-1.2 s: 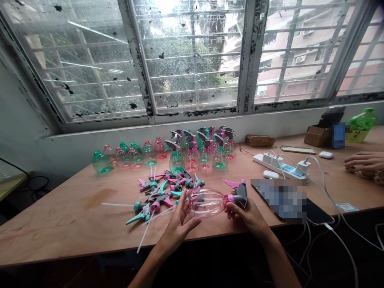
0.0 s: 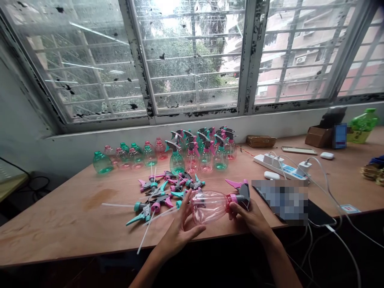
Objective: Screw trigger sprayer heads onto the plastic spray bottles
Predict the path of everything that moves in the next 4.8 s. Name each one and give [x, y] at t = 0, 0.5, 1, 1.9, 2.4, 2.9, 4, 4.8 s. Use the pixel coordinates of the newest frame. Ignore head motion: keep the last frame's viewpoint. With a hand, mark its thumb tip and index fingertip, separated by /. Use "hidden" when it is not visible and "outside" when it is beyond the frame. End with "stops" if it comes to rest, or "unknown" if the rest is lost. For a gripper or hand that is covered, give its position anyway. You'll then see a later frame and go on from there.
pink transparent spray bottle: [210, 207] [208, 206] [208, 205] [210, 206] [211, 207] [211, 206] [207, 211] [206, 220]
left hand: [203, 225]/[190, 189] [203, 224]/[189, 188] [204, 224]/[189, 188] [202, 223]/[190, 188] [203, 226]/[191, 190] [202, 226]/[190, 191] [200, 236]/[186, 191] [206, 240]/[196, 207]
right hand: [229, 202]/[229, 210] [228, 204]/[227, 201] [229, 202]/[229, 206] [230, 201]/[229, 211] [231, 200]/[232, 211] [231, 202]/[232, 212] [232, 206]/[229, 214] [227, 196]/[235, 213]

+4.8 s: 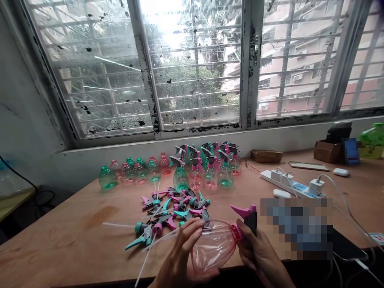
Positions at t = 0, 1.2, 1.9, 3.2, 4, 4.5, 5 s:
pink transparent spray bottle: [214, 246] [242, 177] stops
pink and grey trigger sprayer head: [248, 221] [241, 158] stops
green transparent spray bottle: [154, 169] [154, 169] [154, 169] [156, 170] [139, 135] [165, 148] [189, 146]
teal and grey trigger sprayer head: hidden hidden hidden [162, 211] [172, 191] [210, 169] [214, 181]
pile of pink and teal sprayer heads: [170, 213] [153, 214] [142, 224] stops
left hand: [215, 272]/[203, 231] [198, 225]/[196, 208] [180, 195]/[176, 189] [160, 168]/[156, 163] [151, 142]/[140, 127] [170, 154]/[171, 139] [189, 153]/[190, 135]
right hand: [236, 219]/[246, 239] [237, 159]/[243, 163] [222, 173]/[229, 169] [171, 212]/[160, 209] [177, 192]/[173, 190] [206, 173]/[204, 166] unknown

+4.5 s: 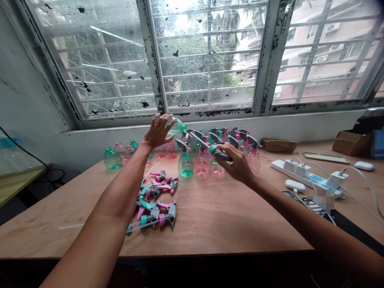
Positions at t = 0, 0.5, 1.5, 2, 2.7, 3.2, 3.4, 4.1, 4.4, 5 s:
green transparent spray bottle: [171, 127] [199, 126] [197, 210] hidden [217, 201] [216, 207] [214, 208] [219, 208] stops
teal and grey trigger sprayer head: [221, 154] [226, 166] [248, 214] [234, 213] [248, 214] [248, 220] stops
left hand: [175, 136]/[177, 120] [196, 136]/[198, 116] [194, 233]/[169, 175] [179, 219]/[151, 168] [211, 208]/[201, 186] [209, 216]/[198, 195] [208, 214]/[198, 197] [208, 217]/[197, 197] [209, 217]/[198, 196] [206, 214]/[197, 196]

